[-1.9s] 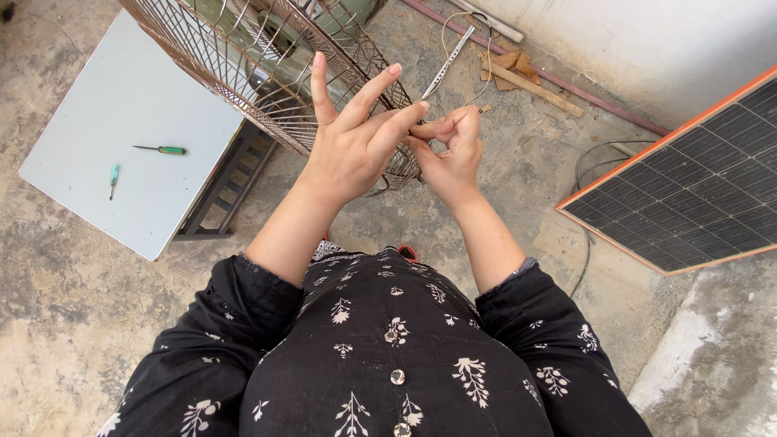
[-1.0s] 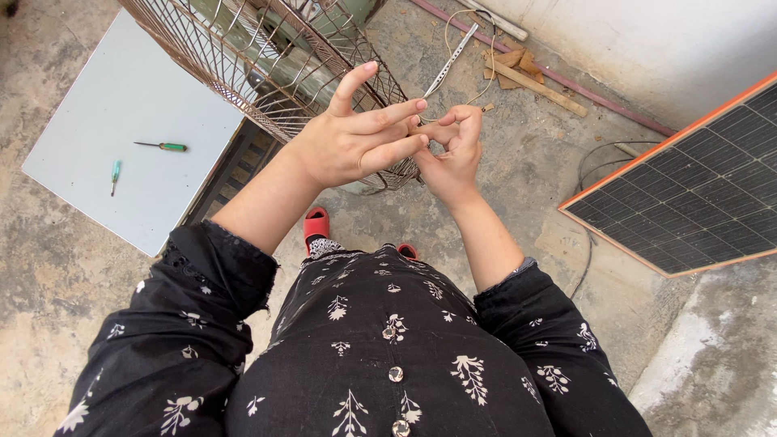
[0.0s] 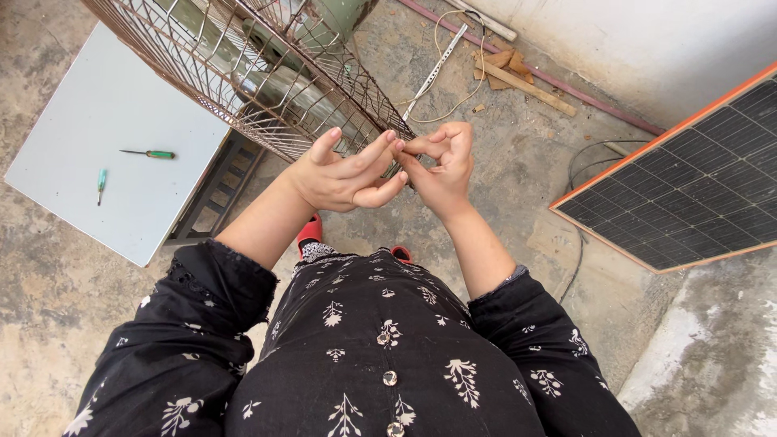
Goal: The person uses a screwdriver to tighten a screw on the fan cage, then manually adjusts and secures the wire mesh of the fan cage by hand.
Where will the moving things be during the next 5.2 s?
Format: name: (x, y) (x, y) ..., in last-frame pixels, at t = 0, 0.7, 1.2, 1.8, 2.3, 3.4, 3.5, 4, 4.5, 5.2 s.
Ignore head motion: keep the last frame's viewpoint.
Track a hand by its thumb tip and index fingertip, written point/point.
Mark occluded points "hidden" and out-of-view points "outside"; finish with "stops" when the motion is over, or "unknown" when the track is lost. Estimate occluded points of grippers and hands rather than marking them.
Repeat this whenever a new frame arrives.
green pedestal fan with wire cage: (267, 67) (277, 67) (305, 90) (358, 130) (410, 132) (405, 111) (405, 111) (405, 110) (421, 108) (441, 129)
left hand: (392, 170)/(399, 175) (395, 172)/(405, 175) (413, 209)/(427, 205) (441, 222)/(444, 232) (453, 184)/(456, 201) (471, 156)/(455, 161) (470, 155)/(455, 161) (471, 153)/(454, 155) (491, 162)/(481, 164) (416, 182)/(390, 197)
right hand: (398, 150)/(436, 138) (407, 154)/(444, 138) (455, 175)/(495, 158) (474, 182)/(521, 155) (545, 151)/(617, 141) (486, 152)/(530, 104) (487, 150)/(535, 104) (491, 143)/(542, 97) (514, 142)/(559, 111) (520, 155)/(559, 168)

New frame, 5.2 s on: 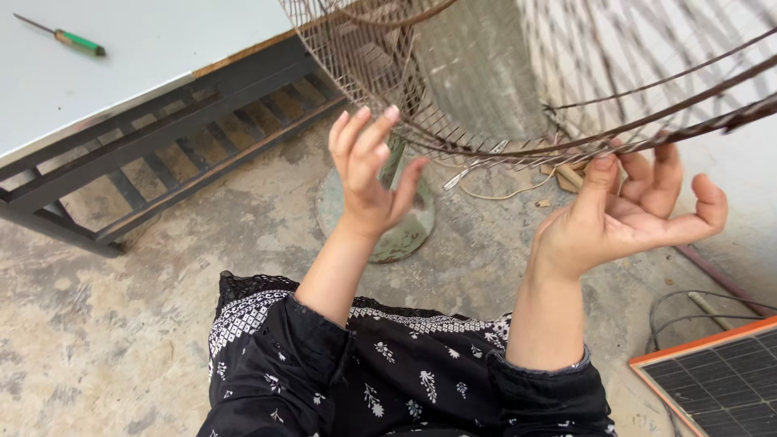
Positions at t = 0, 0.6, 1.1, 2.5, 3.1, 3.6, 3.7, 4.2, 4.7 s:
green pedestal fan with wire cage: (510, 55) (485, 90) (485, 118) (479, 113) (498, 132) (497, 134) (496, 135) (499, 133) (502, 132)
left hand: (427, 153)/(385, 140) (399, 161)/(372, 152) (415, 151)/(385, 135) (420, 158)/(377, 133) (424, 165)/(388, 133) (420, 162)/(386, 134) (420, 162)/(384, 132) (427, 162)/(379, 135) (431, 165)/(387, 137)
right hand: (612, 154)/(689, 182) (526, 152)/(592, 178) (489, 153)/(546, 174) (454, 153)/(512, 166) (431, 168)/(493, 167) (442, 174)/(533, 162) (446, 177)/(548, 164) (445, 179)/(546, 170) (459, 179)/(537, 155)

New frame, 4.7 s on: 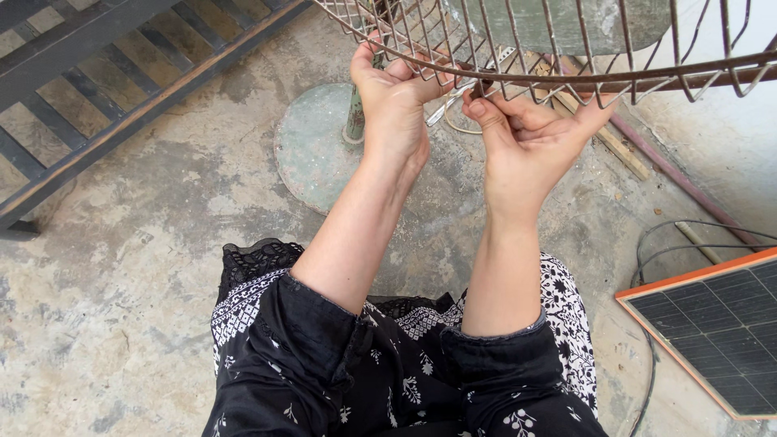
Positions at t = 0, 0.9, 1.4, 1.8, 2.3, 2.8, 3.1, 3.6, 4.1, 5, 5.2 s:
green pedestal fan with wire cage: (552, 30) outside outside outside outside outside (540, 9) (548, 14) outside outside outside
left hand: (443, 77)/(381, 31) (452, 70)/(377, 25) (318, 23)/(267, 9) outside outside outside outside outside outside outside outside
right hand: (484, 100)/(595, 68) (492, 77)/(581, 93) (518, 89)/(607, 121) (503, 112)/(549, 165) (280, 107)/(266, 111) (274, 79)/(257, 61) (312, 84)/(291, 54) (328, 73)/(308, 51) (339, 45)/(330, 33) (331, 36)/(332, 31) (332, 39)/(334, 34)

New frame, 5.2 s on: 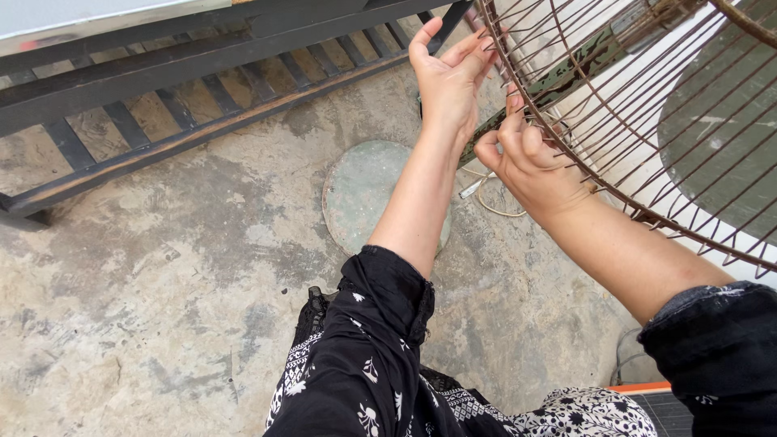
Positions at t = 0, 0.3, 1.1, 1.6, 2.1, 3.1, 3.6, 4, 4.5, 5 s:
green pedestal fan with wire cage: (656, 97) (656, 103) outside stops
left hand: (482, 47)/(441, 24) (478, 53)/(438, 26) (384, 92)/(347, 73) (226, 114)/(161, 94) (65, 328)/outside unknown
right hand: (493, 128)/(502, 127) (493, 145)/(504, 144) (416, 212)/(422, 196) (285, 193)/(284, 156) (255, 166)/(231, 98) (214, 222)/(123, 136) outside (212, 24)/outside (387, 116)/(370, 88) (395, 111)/(371, 90)

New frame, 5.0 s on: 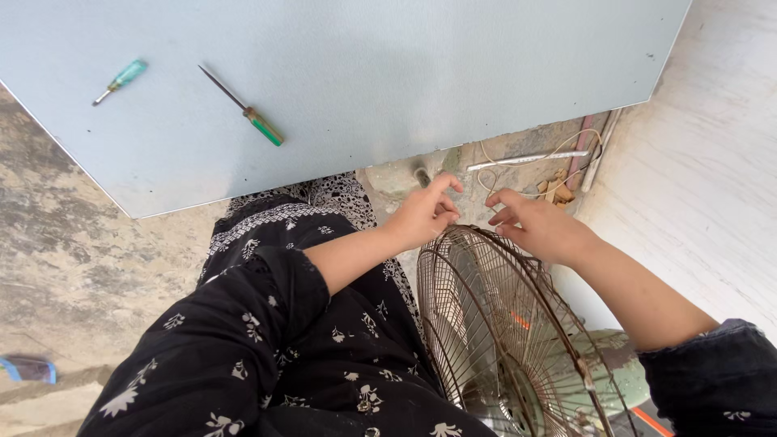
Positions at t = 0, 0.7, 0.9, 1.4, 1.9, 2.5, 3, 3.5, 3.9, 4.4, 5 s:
green pedestal fan with wire cage: (510, 346) (504, 350) (504, 353) (504, 361) (508, 349) (505, 351) (503, 345) (498, 349) (490, 340) stops
left hand: (456, 215)/(458, 191) (474, 221)/(470, 188) (481, 222)/(471, 183) (475, 229)/(483, 198) (464, 228)/(466, 192) (465, 235)/(464, 198) (467, 234)/(464, 196) (458, 235)/(473, 202) (458, 232)/(471, 203) (462, 228)/(477, 196) (457, 224)/(470, 190)
right hand: (501, 229)/(492, 205) (489, 220)/(483, 194) (492, 220)/(481, 196) (485, 224)/(478, 197) (487, 211)/(481, 189) (481, 221)/(474, 185) (479, 207)/(489, 175) (472, 212)/(491, 182) (475, 207)/(481, 182) (480, 210)/(486, 179) (493, 225)/(491, 197)

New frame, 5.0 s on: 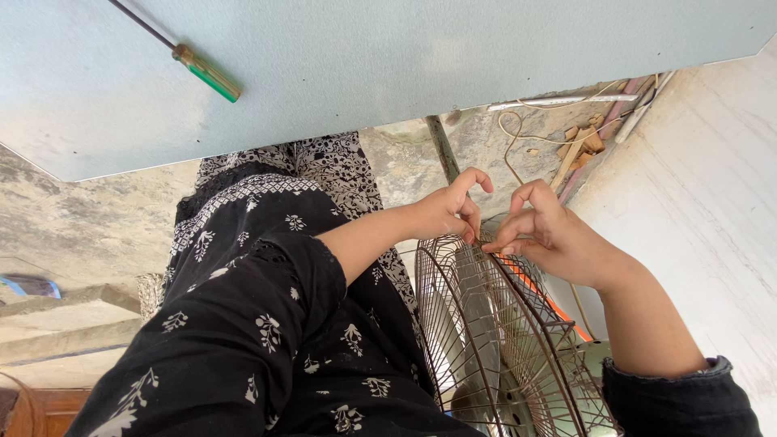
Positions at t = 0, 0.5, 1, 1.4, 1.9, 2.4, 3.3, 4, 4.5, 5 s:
green pedestal fan with wire cage: (501, 352) (503, 360) outside outside outside outside outside outside outside outside
left hand: (468, 233)/(487, 192) (471, 241)/(496, 198) (509, 306)/(535, 221) unknown
right hand: (514, 244)/(516, 213) (518, 256)/(509, 218) (631, 265)/(678, 193) unknown

